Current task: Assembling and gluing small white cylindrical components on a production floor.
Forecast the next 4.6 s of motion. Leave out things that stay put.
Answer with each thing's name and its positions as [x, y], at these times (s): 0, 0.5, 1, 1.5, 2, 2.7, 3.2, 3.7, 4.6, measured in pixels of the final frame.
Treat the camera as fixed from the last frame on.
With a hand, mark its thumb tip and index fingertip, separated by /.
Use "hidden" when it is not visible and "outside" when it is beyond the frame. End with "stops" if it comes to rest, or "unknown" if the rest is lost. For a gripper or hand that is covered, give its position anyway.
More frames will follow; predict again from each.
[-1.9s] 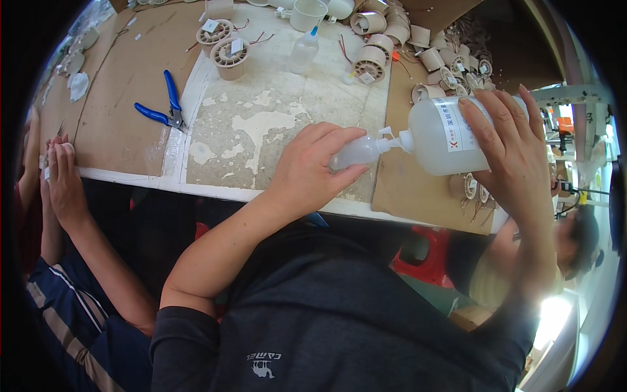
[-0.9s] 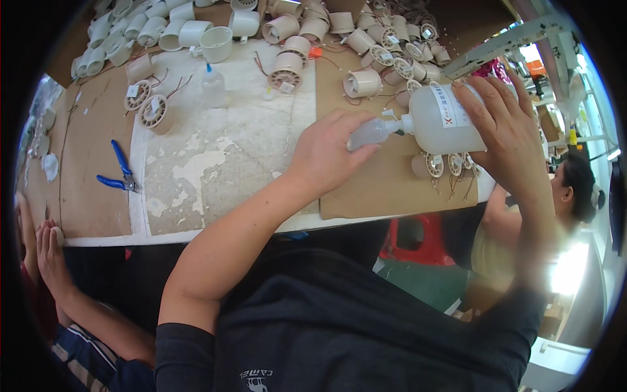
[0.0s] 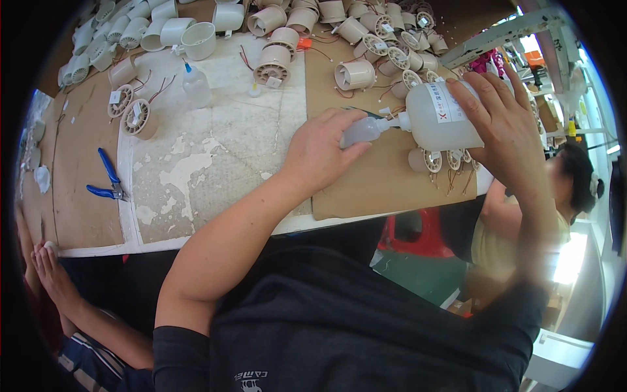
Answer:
right hand: [479, 131]/[453, 81] [479, 132]/[455, 81] [480, 135]/[455, 81] [480, 137]/[456, 81] [484, 136]/[457, 81] [488, 132]/[455, 75] [486, 130]/[448, 73] [485, 122]/[449, 70] [492, 124]/[450, 67]

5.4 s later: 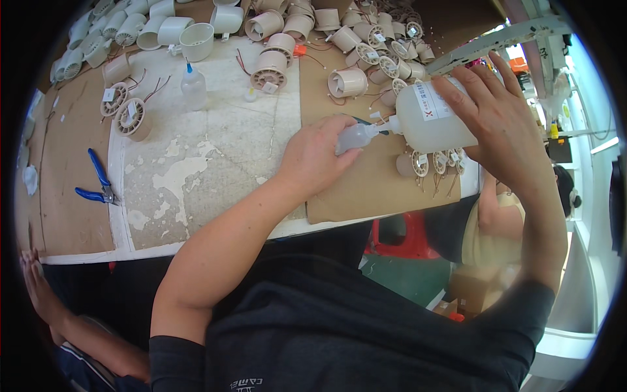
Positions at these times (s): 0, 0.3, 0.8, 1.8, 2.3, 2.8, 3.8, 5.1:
large white labeled glue bottle: [441, 113] [441, 113] [439, 115] [442, 119] [437, 125] [429, 131] [395, 130] [288, 102]
small uncapped translucent bottle: [354, 137] [354, 138] [355, 137] [351, 137] [345, 130] [341, 126] [303, 113] [181, 133]
left hand: [353, 152]/[349, 123] [353, 152]/[350, 123] [353, 151]/[350, 123] [354, 150]/[348, 122] [347, 143]/[342, 115] [342, 141]/[340, 112] [315, 135]/[300, 96] [197, 139]/[172, 120]
right hand: [476, 131]/[440, 79] [474, 133]/[441, 80] [468, 134]/[436, 81] [468, 136]/[446, 84] [455, 148]/[449, 91] [440, 159]/[447, 102] [394, 171]/[414, 102] [260, 156]/[299, 89]

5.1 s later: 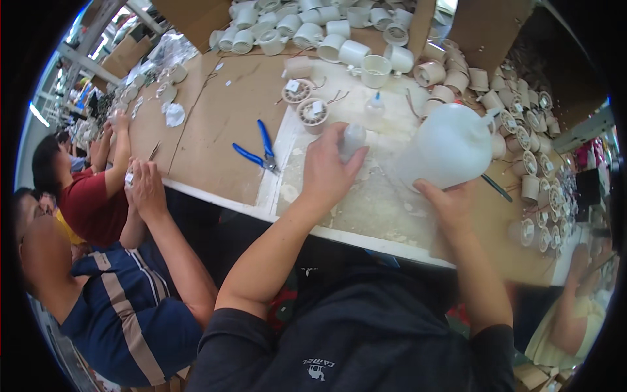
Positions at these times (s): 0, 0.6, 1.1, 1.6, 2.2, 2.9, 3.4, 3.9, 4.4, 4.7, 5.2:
dark green tweezers: [492, 184] [492, 184] [492, 184] [537, 182] [564, 97] [546, 91] [531, 84] [541, 79] [556, 79] [549, 82] [541, 82]
left hand: [364, 151]/[346, 128] [338, 144]/[320, 111] [421, 173]/[417, 123] [448, 179]/[437, 107] [457, 185]/[452, 109] stops
right hand: [413, 185]/[454, 140] [468, 199]/[491, 173] [491, 189]/[494, 179] [532, 179]/[533, 162] [540, 112]/[539, 88] [520, 107]/[520, 88] [509, 104]/[508, 86] [515, 95]/[515, 83] [534, 88]/[530, 82] [525, 93]/[523, 85] [514, 95]/[516, 89]

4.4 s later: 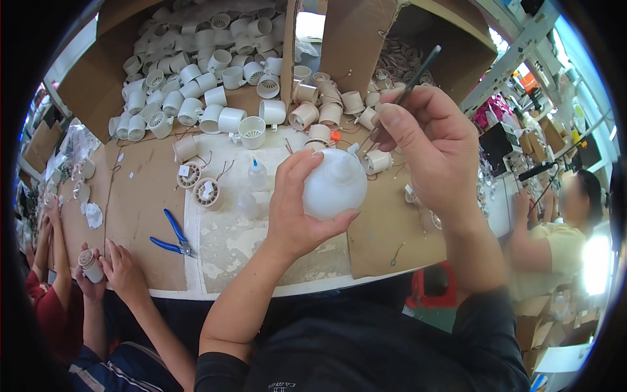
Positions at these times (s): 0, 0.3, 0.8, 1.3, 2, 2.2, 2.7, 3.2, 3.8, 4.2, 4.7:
large white labeled glue bottle: [334, 185] [334, 185] [335, 185] [334, 185] [326, 180] [337, 180] [348, 185] [363, 207] [343, 199] [342, 201] [360, 191]
small uncapped translucent bottle: [248, 205] [248, 205] [248, 205] [248, 205] [248, 205] [248, 205] [248, 205] [248, 205] [265, 238] [274, 245] [280, 246]
dark green tweezers: [402, 98] [394, 105] [386, 108] [402, 96] [370, 215] [370, 226] stops
left hand: [346, 214]/[317, 156] [347, 214]/[318, 156] [348, 213]/[319, 155] [347, 214]/[315, 155] [344, 210]/[309, 153] [358, 212]/[316, 156] [353, 255]/[321, 214] [263, 218]/[229, 193] [283, 243]/[261, 219] [292, 251]/[270, 225] [295, 252]/[275, 227]
right hand: [383, 113]/[381, 106] [375, 122]/[374, 113] [365, 128]/[367, 120] [389, 107]/[388, 100] [380, 217]/[368, 202] [363, 218]/[373, 169] [322, 230]/[350, 175] [344, 254]/[365, 191] [346, 234]/[354, 171] [355, 221]/[345, 178] [373, 205]/[346, 174]

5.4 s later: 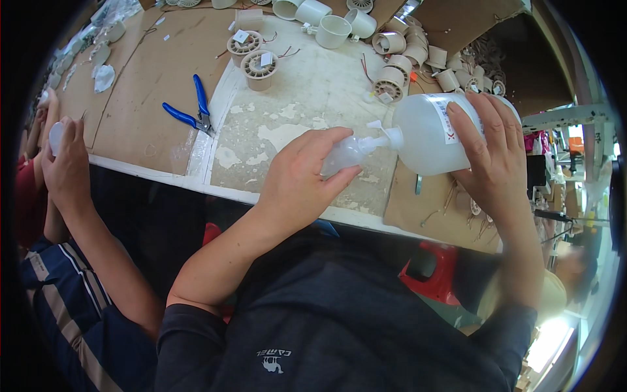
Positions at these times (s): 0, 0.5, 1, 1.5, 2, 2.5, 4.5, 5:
large white labeled glue bottle: [449, 133] [456, 132] [458, 131] [461, 131] [462, 131] [464, 131] [478, 126] [480, 122]
small uncapped translucent bottle: [344, 155] [346, 156] [348, 156] [349, 156] [349, 157] [349, 158] hidden [368, 154]
right hand: [460, 149]/[446, 107] [470, 145]/[445, 108] [472, 147]/[443, 107] [474, 143]/[443, 107] [473, 145]/[447, 107] [477, 143]/[447, 107] [494, 143]/[463, 101] [496, 139]/[459, 98]

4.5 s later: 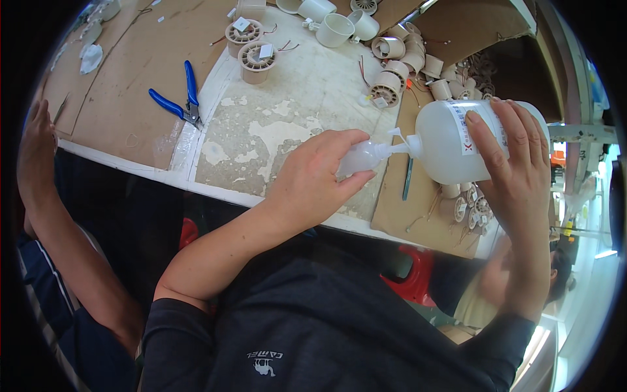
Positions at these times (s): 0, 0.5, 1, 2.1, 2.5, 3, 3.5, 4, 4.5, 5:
right hand: [487, 157]/[467, 116] [491, 154]/[464, 113] [489, 155]/[460, 114] [493, 153]/[463, 113] [494, 152]/[464, 112] [488, 155]/[459, 112] [488, 153]/[457, 112] [493, 153]/[459, 109] [489, 151]/[453, 109] [489, 152]/[452, 108]

